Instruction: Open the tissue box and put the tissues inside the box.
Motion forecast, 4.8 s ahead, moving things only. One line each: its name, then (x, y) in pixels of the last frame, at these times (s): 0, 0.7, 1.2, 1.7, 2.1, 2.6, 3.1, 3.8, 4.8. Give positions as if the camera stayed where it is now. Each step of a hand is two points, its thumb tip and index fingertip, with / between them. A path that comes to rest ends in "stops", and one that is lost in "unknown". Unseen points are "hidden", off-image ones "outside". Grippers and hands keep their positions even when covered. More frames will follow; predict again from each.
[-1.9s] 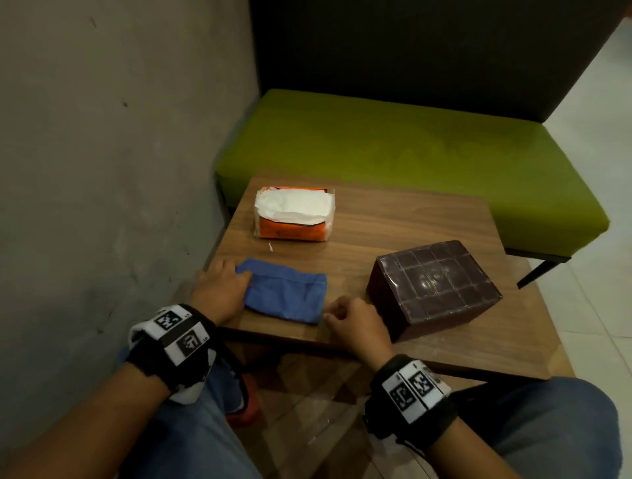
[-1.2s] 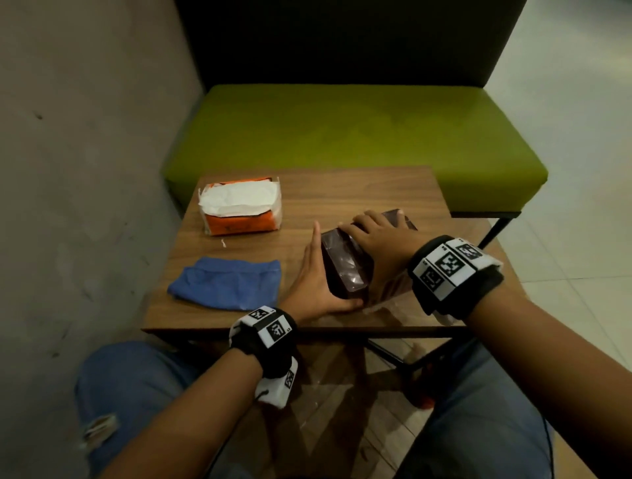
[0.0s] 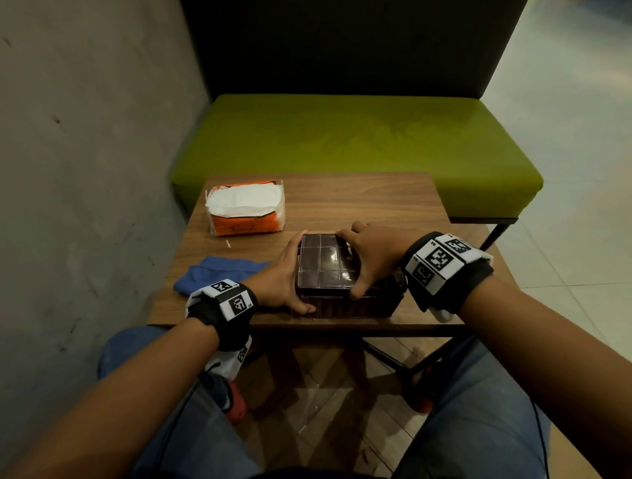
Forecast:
dark brown tissue box: (350, 292) (358, 288) (357, 267) (364, 242) stops
dark brown box lid: (344, 263) (358, 247) (335, 189) (355, 205) (349, 208) stops
stack of white tissues: (244, 201) (244, 201) (244, 201) (244, 201) (244, 201) (255, 196) (260, 196) (248, 180) (201, 145)
left hand: (315, 310)/(303, 229) (313, 271)/(323, 243) (299, 167)/(295, 172) (322, 201)/(317, 203) (288, 173)/(288, 166) (259, 218)/(257, 193) (260, 206)/(257, 201) (244, 182)/(237, 188) (189, 129)/(187, 136)
right hand: (351, 295)/(338, 232) (365, 275)/(381, 201) (359, 315)/(366, 302) (371, 296)/(377, 292) (381, 287)/(375, 300) (373, 275)/(370, 288) (371, 284)/(369, 293) (371, 312)/(371, 285) (353, 275)/(360, 245)

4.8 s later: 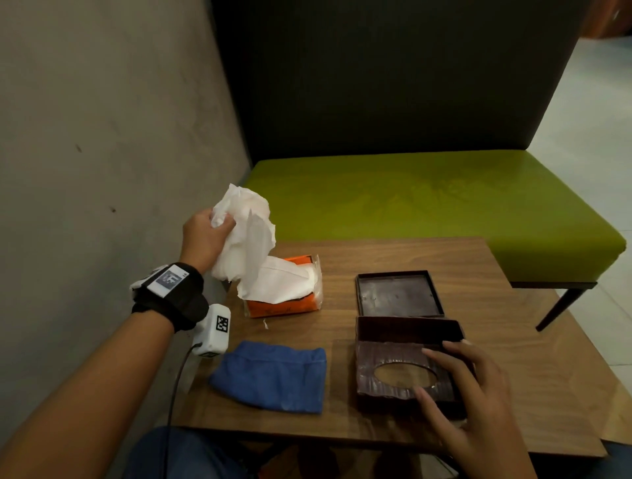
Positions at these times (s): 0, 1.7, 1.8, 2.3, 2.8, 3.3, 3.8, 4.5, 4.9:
stack of white tissues: (243, 232) (358, 408) (367, 412) (373, 403) (382, 429) (387, 426) (409, 372) (415, 367) (414, 371)
right hand: (418, 397)/(423, 354) (380, 343)/(409, 313) (387, 343)/(391, 319) (405, 375)/(385, 340) (372, 385)/(391, 330) (387, 372)/(401, 340) (423, 342)/(431, 321) (449, 372)/(458, 360) (436, 358)/(434, 338)

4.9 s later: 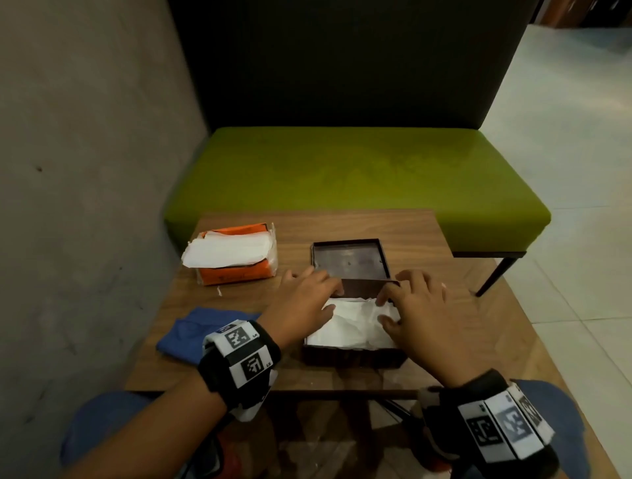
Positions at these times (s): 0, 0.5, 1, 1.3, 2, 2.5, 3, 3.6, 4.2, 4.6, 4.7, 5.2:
stack of white tissues: (228, 249) (228, 249) (228, 249) (228, 249) (228, 249) (244, 248) (248, 250) (247, 248) (236, 224) (232, 245) (267, 282) (335, 323)
left hand: (338, 301)/(344, 286) (332, 302)/(332, 303) (324, 295)/(331, 295) (338, 318)/(344, 310) (283, 262)/(291, 255) (238, 257)/(238, 245) (254, 265)/(254, 251) (252, 263)/(253, 249) (232, 221)/(229, 215) (213, 231)/(219, 219) (245, 261)/(255, 250) (336, 299)/(336, 288)
right hand: (375, 313)/(376, 295) (385, 315)/(384, 315) (363, 322)/(359, 320) (370, 312)/(376, 315) (395, 296)/(383, 293) (335, 329)/(334, 330) (319, 333)/(319, 320) (321, 334)/(321, 321) (327, 331)/(325, 319) (327, 327)/(330, 316) (323, 313)/(328, 311) (338, 294)/(335, 286)

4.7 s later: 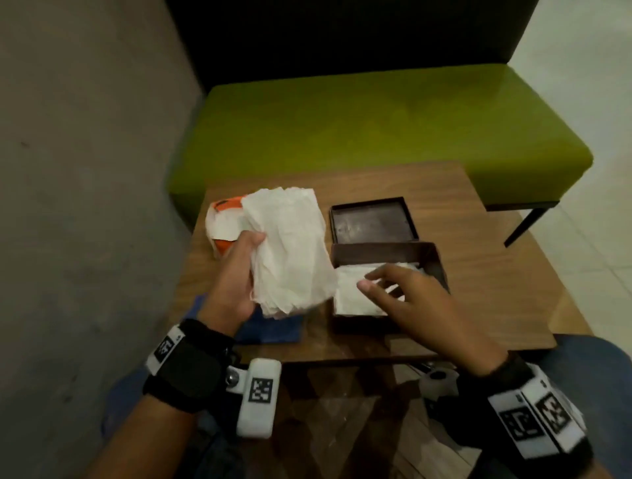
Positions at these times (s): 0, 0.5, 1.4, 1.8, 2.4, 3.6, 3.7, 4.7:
stack of white tissues: (288, 252) (368, 291) (379, 262) (375, 275) (381, 279) (375, 290) stops
stack of white tissues: hidden (252, 226) (252, 226) (252, 226) (252, 226) (261, 220) (263, 218) (228, 175)
left hand: (263, 231)/(272, 217) (371, 267)/(367, 254) (357, 288)/(348, 261) (339, 269)/(334, 246) (353, 264)/(343, 262) (264, 236)/(266, 215) (268, 232)/(267, 219) (214, 174)/(209, 164)
right hand: (357, 282)/(359, 280) (371, 261)/(365, 252) (404, 250)/(401, 231) (410, 261)/(404, 242) (419, 274)/(423, 251) (352, 332)/(350, 292) (351, 331)/(349, 290) (345, 329)/(357, 281)

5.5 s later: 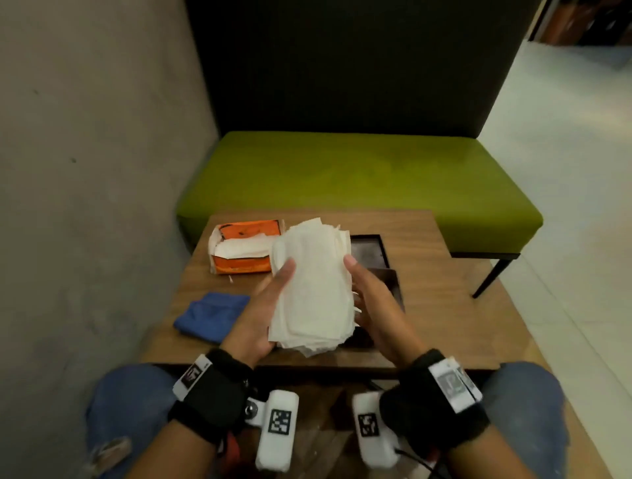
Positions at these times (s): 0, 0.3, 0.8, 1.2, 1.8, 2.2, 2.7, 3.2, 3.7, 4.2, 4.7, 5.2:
stack of white tissues: (313, 286) (330, 306) (336, 317) (319, 335) (329, 307) (327, 310) (357, 274) (354, 297) (352, 299) (348, 296) stops
stack of white tissues: (244, 247) (244, 247) (244, 247) (244, 247) (244, 247) (244, 247) (244, 247) (244, 247) (244, 247) (244, 247) (244, 247) (256, 241)
left hand: (289, 258)/(309, 261) (320, 283)/(322, 268) (342, 293)/(332, 271) (335, 325)/(340, 293) (295, 277)/(310, 271) (309, 282)/(311, 274) (320, 262)/(321, 255) (329, 276)/(317, 259) (322, 272)/(319, 272) (338, 310)/(341, 296) (307, 257)/(313, 255) (265, 262)/(258, 248)
right hand: (342, 257)/(326, 261) (355, 269)/(326, 271) (337, 273)/(326, 268) (328, 305)/(338, 259) (349, 289)/(346, 271) (344, 300)/(345, 274) (394, 265)/(393, 255) (383, 293)/(396, 267) (383, 286)/(383, 282) (354, 308)/(347, 302) (340, 308)/(342, 292) (335, 317)/(340, 296)

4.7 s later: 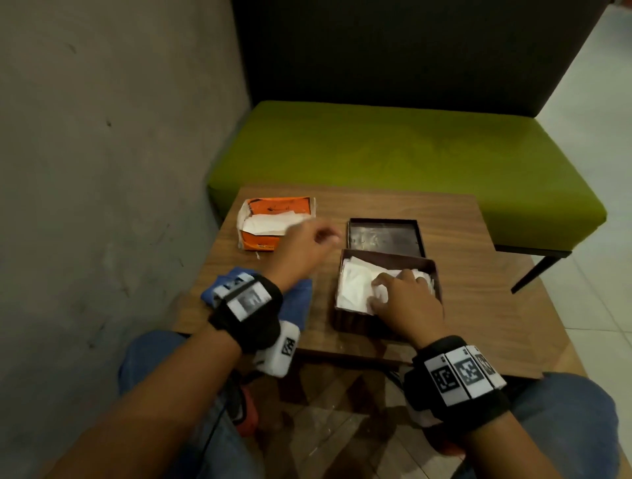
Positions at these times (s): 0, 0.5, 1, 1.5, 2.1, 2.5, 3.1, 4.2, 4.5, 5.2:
stack of white tissues: (272, 223) (285, 219) (289, 219) (292, 188) (333, 284) (358, 301) (352, 339) (387, 280) (388, 288) (377, 289)
left hand: (339, 241)/(346, 239) (294, 241)/(287, 227) (288, 230)/(281, 232) (285, 184)/(285, 185) (324, 254)/(336, 267) (356, 274)/(353, 258) (372, 323)/(376, 299) (358, 257)/(349, 248) (358, 266)/(355, 249) (356, 297)/(357, 286)
right hand: (370, 297)/(373, 281) (364, 306)/(371, 284) (365, 305)/(372, 283) (364, 304)/(375, 278) (368, 253)/(368, 243) (359, 263)/(352, 256) (357, 310)/(365, 284) (421, 281)/(430, 259) (415, 293)/(429, 251) (386, 295)/(376, 278)

